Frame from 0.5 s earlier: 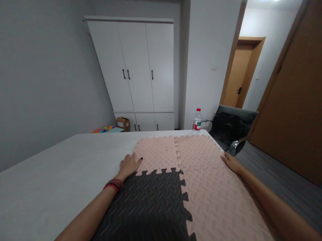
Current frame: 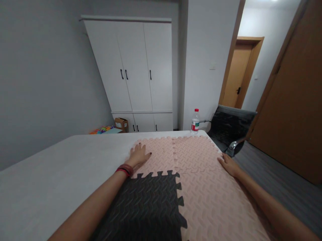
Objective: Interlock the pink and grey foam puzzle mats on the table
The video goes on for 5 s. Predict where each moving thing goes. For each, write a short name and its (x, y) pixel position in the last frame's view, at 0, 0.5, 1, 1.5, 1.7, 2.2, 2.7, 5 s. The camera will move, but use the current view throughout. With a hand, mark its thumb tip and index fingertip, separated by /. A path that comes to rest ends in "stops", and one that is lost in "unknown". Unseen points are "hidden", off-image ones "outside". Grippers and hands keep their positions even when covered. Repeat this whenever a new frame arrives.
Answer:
pink foam puzzle mat: (217, 202) (217, 202) (217, 202) (217, 202) (217, 202) (217, 202) (217, 202) (227, 216)
left hand: (151, 154)/(147, 147) (175, 153)/(175, 147) (176, 146)/(175, 141) (180, 148)/(178, 142) (179, 160)/(179, 152) (176, 171)/(180, 163) (163, 166)/(163, 155) outside

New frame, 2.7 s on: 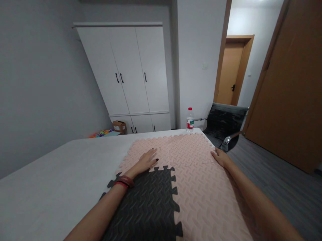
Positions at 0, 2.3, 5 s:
pink foam puzzle mat: (208, 195) (218, 209) hidden
pink foam puzzle mat: (190, 148) (190, 148) (127, 238)
left hand: (158, 162)/(159, 152) outside outside
right hand: (212, 152)/(215, 148) outside/(295, 233) unknown

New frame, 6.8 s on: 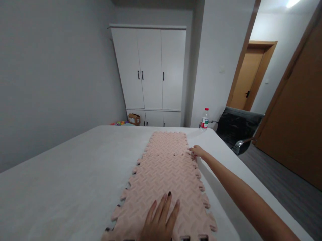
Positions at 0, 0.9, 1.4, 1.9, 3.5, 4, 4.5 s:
pink foam puzzle mat: hidden (129, 148) (149, 115) (184, 198) hidden hidden (145, 134)
left hand: (169, 218)/(179, 204) (168, 221)/(179, 204) outside/(181, 209) outside unknown

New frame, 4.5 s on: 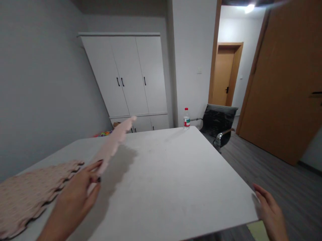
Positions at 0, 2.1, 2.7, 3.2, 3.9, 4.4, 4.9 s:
pink foam puzzle mat: (114, 143) (207, 180) (205, 181) stops
pink foam puzzle mat: hidden hidden (124, 165) (143, 191) (147, 193) stops
right hand: (258, 193)/(256, 188) (243, 198)/(244, 191) (243, 198)/(244, 190) (243, 198)/(244, 190) (243, 198)/(244, 190) (245, 198)/(243, 192) (176, 161)/(175, 152)

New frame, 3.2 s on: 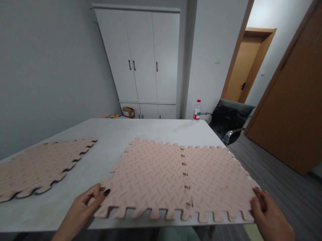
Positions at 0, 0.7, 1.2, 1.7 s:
pink foam puzzle mat: (214, 175) (215, 175) (215, 175) (223, 174)
left hand: (105, 192)/(93, 201) (116, 199)/(111, 193) (192, 192)/(190, 175) (194, 193)/(189, 176)
right hand: (255, 198)/(255, 190) (254, 198)/(254, 190) (255, 199)/(252, 192) (186, 152)/(185, 143)

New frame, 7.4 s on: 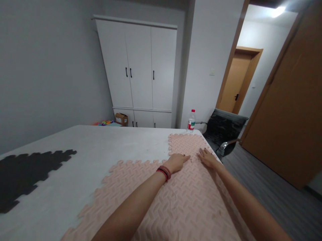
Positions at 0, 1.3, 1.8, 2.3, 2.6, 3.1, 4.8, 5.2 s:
dark grey foam puzzle mat: (26, 172) (26, 172) (54, 149) (72, 133) (147, 141) (146, 148) (149, 147) (149, 145)
left hand: (187, 165)/(189, 158) (170, 168)/(170, 161) unknown
right hand: (199, 155)/(201, 150) (196, 156)/(201, 151) (196, 156)/(200, 152) (196, 156)/(201, 150) (179, 147)/(179, 143) (164, 163)/(164, 155) (135, 161)/(139, 152) (201, 154)/(200, 148)

